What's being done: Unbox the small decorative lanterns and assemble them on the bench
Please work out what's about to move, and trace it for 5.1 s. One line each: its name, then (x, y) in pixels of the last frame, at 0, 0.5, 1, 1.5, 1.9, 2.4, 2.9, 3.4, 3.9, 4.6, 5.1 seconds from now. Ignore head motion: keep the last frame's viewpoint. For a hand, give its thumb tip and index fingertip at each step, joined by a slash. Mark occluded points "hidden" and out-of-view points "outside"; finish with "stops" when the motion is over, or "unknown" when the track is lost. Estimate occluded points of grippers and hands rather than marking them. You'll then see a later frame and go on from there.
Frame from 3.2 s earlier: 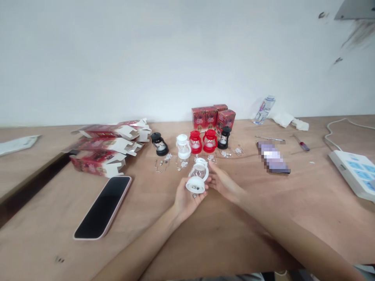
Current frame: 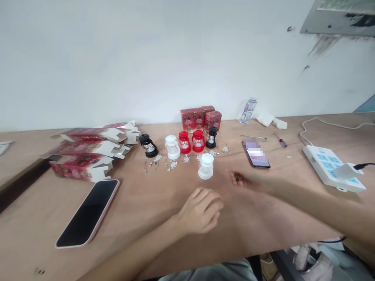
white mini lantern: (206, 166) (206, 166) (206, 166) (206, 166) (234, 140) (223, 135) stops
red lantern box: (213, 121) (213, 121) (213, 121) (213, 121) (213, 121) (213, 121) (213, 113) (192, 169) (191, 175) (186, 170) (188, 173)
left hand: (217, 210)/(222, 206) (197, 187)/(202, 185) (197, 188)/(202, 187) (197, 188)/(201, 188) (202, 192)/(205, 192) (203, 193)/(206, 194) (201, 190)/(206, 190) (187, 180)/(176, 162) (180, 176)/(176, 168) (169, 168)/(172, 166) (175, 171)/(173, 166)

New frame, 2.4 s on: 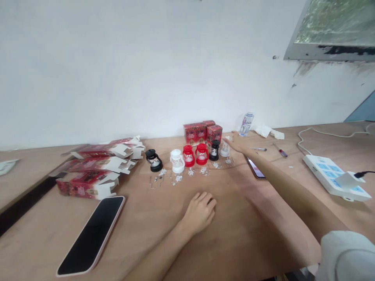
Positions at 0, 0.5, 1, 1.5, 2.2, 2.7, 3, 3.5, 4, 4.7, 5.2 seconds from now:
red lantern box: (214, 135) (216, 127) (199, 183) (198, 189) (193, 183) (195, 186) (197, 188) (189, 181) (165, 168) (186, 182) (188, 187)
gold mini lantern: hidden hidden hidden hidden hidden hidden hidden (228, 162) (230, 174) (235, 178) (235, 178)
left hand: (211, 208)/(213, 208) (208, 205)/(213, 204) (195, 194)/(183, 175) (188, 189)/(183, 182) (177, 181)/(178, 179) (183, 184)/(180, 179) (187, 190)/(181, 180) (173, 184)/(173, 181) (167, 181)/(171, 175) (195, 200)/(194, 186) (200, 204)/(198, 188)
right hand: (224, 138)/(230, 133) (213, 125)/(219, 113) (217, 178)/(212, 170) (217, 183)/(213, 176) (220, 185)/(216, 179) (221, 185)/(215, 184) (214, 184)/(211, 184) (245, 155)/(242, 156) (235, 163)/(233, 162) (210, 205)/(214, 189) (202, 213)/(212, 196)

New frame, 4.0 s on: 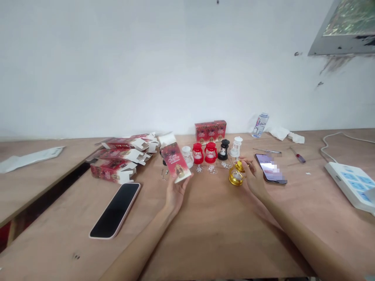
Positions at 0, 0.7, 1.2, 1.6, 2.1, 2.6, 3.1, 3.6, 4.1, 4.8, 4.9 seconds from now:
red lantern box: (175, 162) (193, 176) (195, 181) (190, 183) (188, 177) (185, 175) (190, 181) (205, 195) (198, 223) (138, 125) (141, 124)
left hand: (176, 173)/(180, 168) (200, 193)/(200, 181) (205, 197)/(204, 183) (201, 196)/(195, 185) (196, 189)/(190, 180) (188, 187)/(188, 182) (196, 198)/(196, 190) (209, 207)/(205, 194) (183, 237)/(181, 228) (142, 120)/(132, 118) (142, 121)/(134, 119)
right hand: (243, 162)/(241, 162) (214, 200)/(219, 185) (206, 205)/(217, 191) (207, 206)/(213, 195) (213, 202)/(208, 195) (214, 196)/(206, 189) (217, 191)/(218, 177) (205, 206)/(205, 195) (199, 239)/(198, 230) (203, 209)/(202, 214) (209, 209)/(208, 213)

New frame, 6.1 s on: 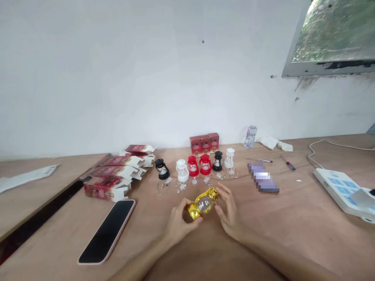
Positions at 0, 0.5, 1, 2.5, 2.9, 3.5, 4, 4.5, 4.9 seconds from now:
gold mini lantern: (203, 204) (197, 199) (204, 207) (181, 198) (181, 199) (186, 208) (191, 214) (193, 214) (190, 209)
thin wire lantern handle: hidden (218, 193) (221, 196) (241, 176) (241, 174) hidden hidden hidden hidden
white round battery cover: hidden hidden hidden (173, 195) (177, 197) (186, 208) (197, 214) (200, 214) (196, 209)
left hand: (200, 219)/(196, 208) (190, 207)/(188, 195) (194, 214)/(193, 202) (182, 198)/(175, 188) (186, 202)/(178, 190) (192, 212)/(187, 196) (198, 216)/(197, 204) (198, 217)/(199, 204) (193, 213)/(194, 200)
right hand: (218, 206)/(217, 192) (226, 193)/(223, 197) (219, 191)/(218, 195) (243, 172)/(243, 173) (246, 171)/(245, 173) (245, 173)/(243, 170) (205, 213)/(201, 212) (209, 211)/(208, 213) (247, 167)/(246, 169)

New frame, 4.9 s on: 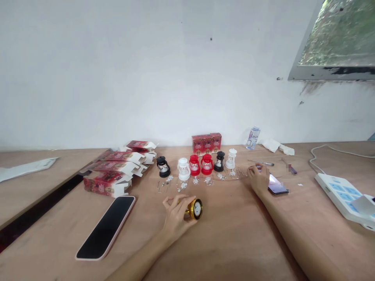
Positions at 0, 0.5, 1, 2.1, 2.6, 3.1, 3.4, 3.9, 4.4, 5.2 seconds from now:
white round battery cover: (197, 208) (198, 209) (196, 208) hidden (203, 203) (223, 186) (232, 179) (244, 170) stops
right hand: (249, 169)/(248, 171) (245, 171)/(244, 168) (202, 213)/(198, 209) (204, 215)/(201, 217) (208, 206)/(205, 207) (248, 168)/(248, 171) (246, 169)/(247, 173) (207, 204)/(205, 204) (203, 208)/(201, 210) (202, 208)/(199, 210)

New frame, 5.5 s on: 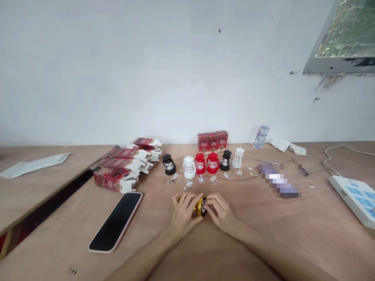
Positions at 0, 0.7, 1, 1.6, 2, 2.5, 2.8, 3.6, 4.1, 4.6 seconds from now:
gold mini lantern: (195, 205) (197, 207) (196, 206) (196, 205) (196, 201) (202, 188) (210, 186) (192, 197) (196, 195) (212, 207)
silver button batteries: hidden hidden hidden hidden (212, 194) (214, 203) (216, 206) hidden hidden hidden
left hand: (201, 210)/(202, 196) (203, 211)/(202, 197) (203, 210)/(202, 196) (203, 210)/(203, 196) (201, 206)/(201, 192) (209, 194)/(214, 185) (216, 190)/(221, 187) (198, 201)/(196, 188) (200, 205)/(204, 195) (213, 222)/(223, 228)
right hand: (208, 206)/(205, 208) (208, 206)/(206, 209) (209, 206)/(206, 207) (209, 206)/(205, 205) (213, 193)/(214, 195) (210, 190)/(210, 194) (209, 193)/(210, 196) (247, 164)/(249, 163) (249, 159)/(248, 161) (216, 190)/(210, 182)

